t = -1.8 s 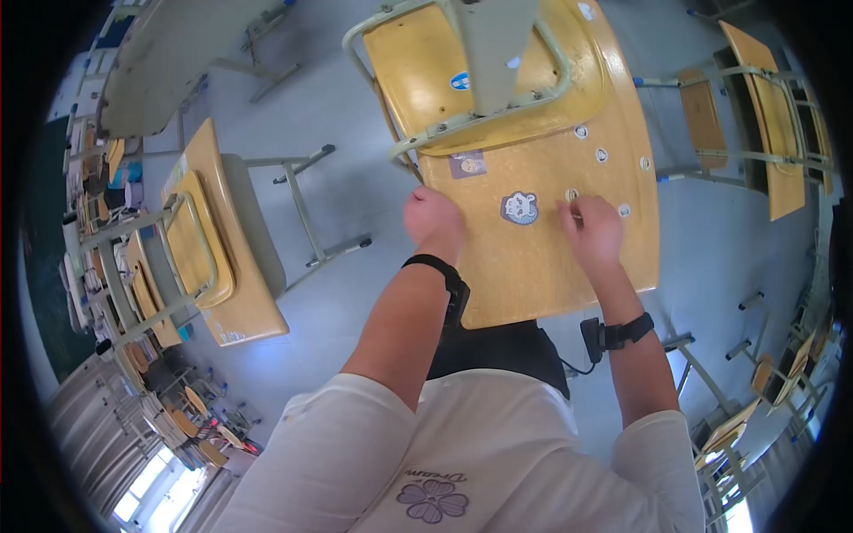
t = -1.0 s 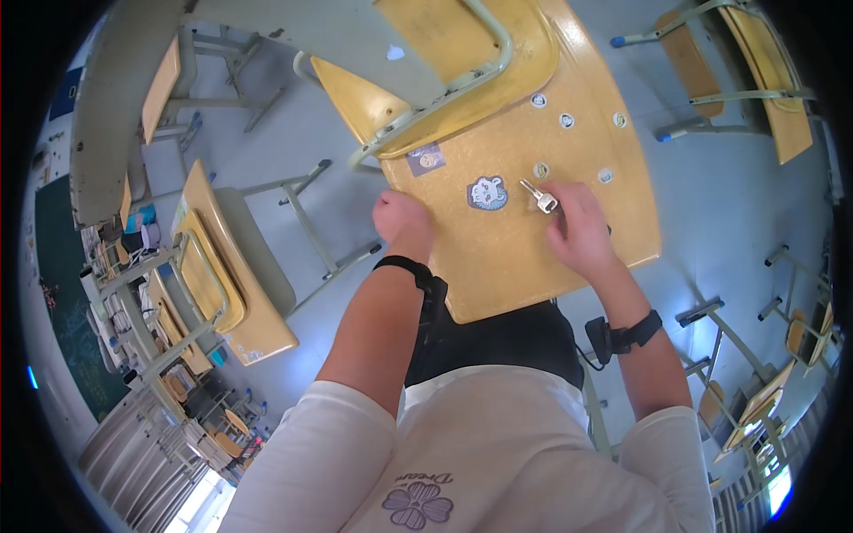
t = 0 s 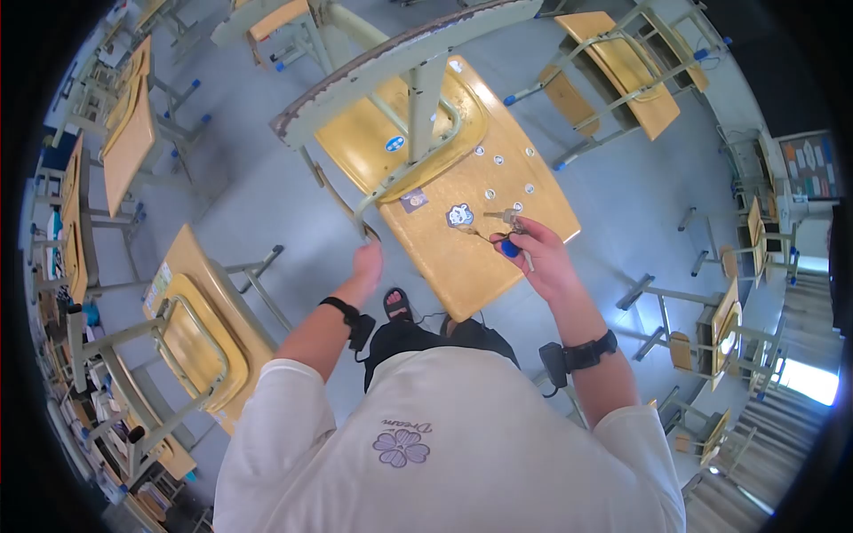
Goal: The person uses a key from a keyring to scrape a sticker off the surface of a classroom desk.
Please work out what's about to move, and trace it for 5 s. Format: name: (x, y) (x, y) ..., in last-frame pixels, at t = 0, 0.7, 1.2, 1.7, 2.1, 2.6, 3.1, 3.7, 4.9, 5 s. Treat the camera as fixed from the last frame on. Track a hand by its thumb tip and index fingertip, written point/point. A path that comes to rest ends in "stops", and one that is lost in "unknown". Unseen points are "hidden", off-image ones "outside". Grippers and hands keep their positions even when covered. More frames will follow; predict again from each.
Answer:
bunch of keys with blue fob: (507, 237) (493, 258) (511, 302) (524, 311) (505, 234) (493, 226) (491, 230) (466, 221) (464, 219) (485, 213)
left hand: (370, 236)/(377, 246) (489, 284)/(465, 281) (501, 298)/(473, 293) (510, 273)/(490, 267) (398, 219)/(398, 242) (376, 211)/(386, 218) stops
right hand: (516, 231)/(509, 219) (506, 257)/(519, 260) (530, 300)/(525, 302) (532, 276)/(518, 303) (501, 227)/(497, 248) (488, 217)/(490, 237) (485, 217)/(484, 240) (462, 216)/(472, 236) (456, 210)/(463, 230) (476, 201)/(477, 226)

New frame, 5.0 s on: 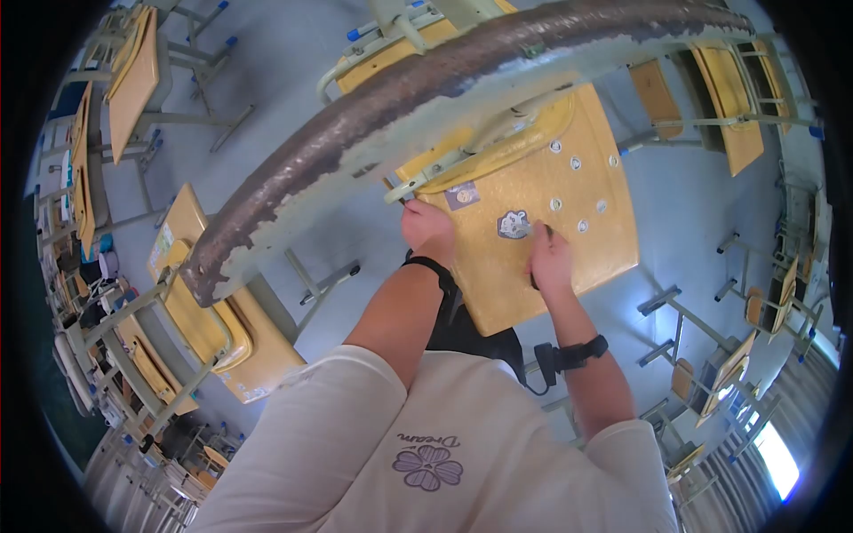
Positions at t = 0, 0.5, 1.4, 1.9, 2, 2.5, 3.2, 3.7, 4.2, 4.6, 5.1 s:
bunch of keys with blue fob: (546, 235) (557, 235) (524, 228) (557, 232) (560, 234) (540, 227) (553, 253) (539, 267) (549, 322) (527, 286) (533, 285)
left hand: (409, 196)/(420, 203) (410, 196)/(421, 203) (408, 196)/(420, 204) (409, 196)/(422, 204) (409, 197)/(421, 204) (409, 197)/(421, 205) (410, 196)/(421, 205) (410, 194)/(425, 201) (386, 211)/(389, 228) (419, 205)/(437, 209) (416, 208)/(431, 214)
right hand: (539, 217)/(533, 246) (553, 219)/(547, 244) (518, 219)/(528, 236) (548, 216)/(545, 239) (552, 217)/(548, 241) (531, 216)/(540, 235) (543, 242)/(545, 243) (535, 262)/(537, 266) (556, 294)/(546, 303) (534, 245)/(526, 263) (534, 242)/(530, 263)

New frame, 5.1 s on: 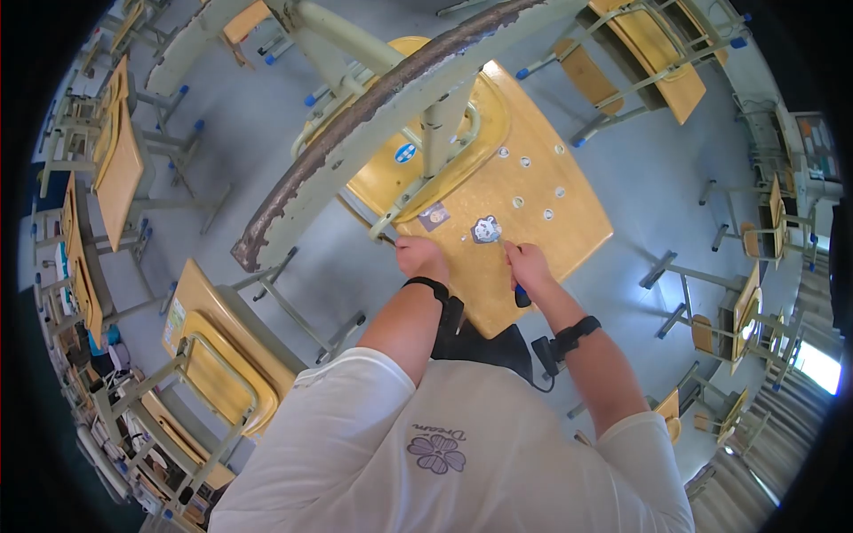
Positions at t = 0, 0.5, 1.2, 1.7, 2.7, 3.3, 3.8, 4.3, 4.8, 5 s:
bunch of keys with blue fob: (517, 277) (510, 275) (507, 275) (470, 254) (489, 236) (503, 213) (587, 253) (497, 301) (484, 284) (499, 276)
left hand: (398, 238)/(413, 241) (400, 239)/(413, 244) (398, 239)/(416, 244) (397, 235)/(413, 242) (397, 235)/(414, 242) (394, 238)/(410, 243) (384, 266)/(398, 266) (492, 276)/(493, 292) (479, 275)/(486, 281) (487, 264)/(484, 279)
right hand: (507, 239)/(509, 259) (502, 235)/(504, 254) (498, 232)/(501, 254) (451, 204)/(459, 227) (499, 238)/(494, 231) (488, 212)/(494, 208) (570, 234)/(569, 237) (508, 306)/(503, 293) (494, 300)/(493, 284) (490, 289)/(491, 277)

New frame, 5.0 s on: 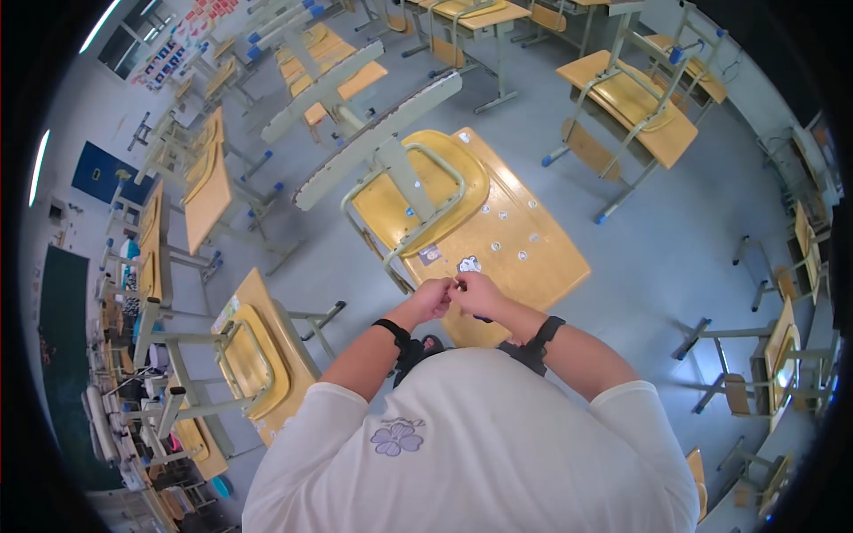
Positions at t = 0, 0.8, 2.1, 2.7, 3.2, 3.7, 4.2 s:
bunch of keys with blue fob: (461, 286) (454, 334) (492, 304) (484, 302) (482, 300) (479, 296) (485, 301)
left hand: (454, 279)/(449, 287) (461, 282)/(444, 294) (409, 296)/(410, 301) (407, 272)/(421, 275) stops
right hand: (451, 292)/(456, 287) (448, 301)/(443, 307) (481, 272)/(485, 285) (475, 270)/(477, 283) (472, 266)/(476, 280) (468, 262)/(472, 275) (472, 269)/(477, 281)

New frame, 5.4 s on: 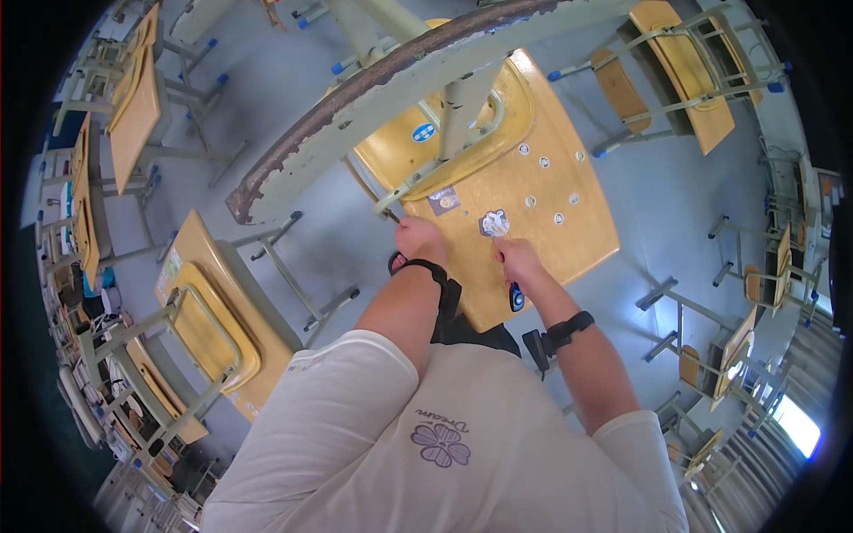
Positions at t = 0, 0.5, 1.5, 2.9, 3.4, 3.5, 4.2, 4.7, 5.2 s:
right hand: (497, 234)/(502, 256) (492, 223)/(495, 241) (502, 235)/(503, 254) (506, 229)/(503, 247) (513, 234)/(512, 253) (512, 229)/(509, 249) (504, 212)/(501, 238) (506, 226)/(504, 245) (507, 229)/(509, 249)

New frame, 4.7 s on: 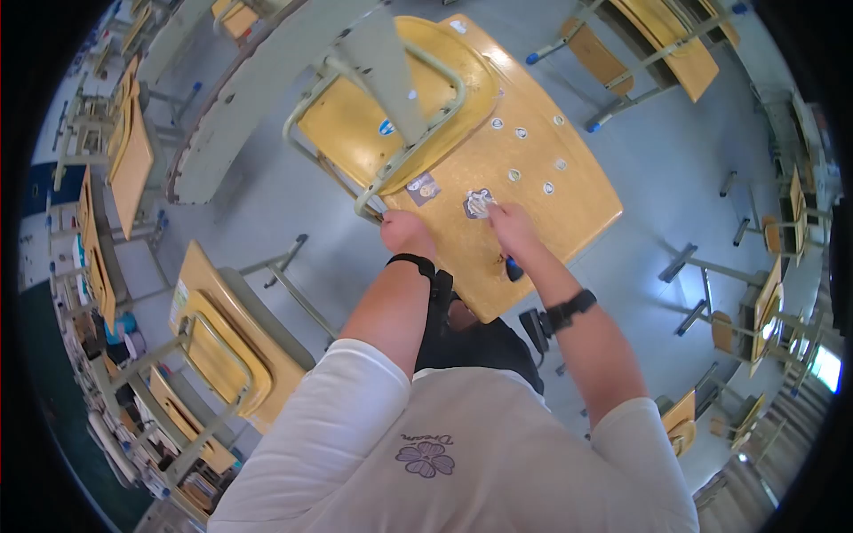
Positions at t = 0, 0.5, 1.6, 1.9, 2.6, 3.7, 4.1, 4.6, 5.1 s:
bunch of keys with blue fob: (510, 260) (517, 263) (519, 257) (518, 259) (525, 252) (514, 249) (504, 247) (543, 286) (541, 270)
left hand: (388, 214)/(403, 216) (386, 215)/(402, 218) (385, 213)/(398, 217) (384, 213)/(398, 218) (385, 212)/(400, 217) (388, 212)/(403, 214) (388, 212)/(405, 213) (347, 239)/(366, 242) (308, 112)/(312, 138)
right hand: (490, 203)/(493, 225) (493, 207)/(499, 228) (490, 205)/(499, 224) (491, 205)/(501, 223) (492, 197)/(504, 219) (484, 189)/(496, 211) (490, 186)/(495, 209) (538, 278)/(539, 270) (536, 268)/(533, 258)

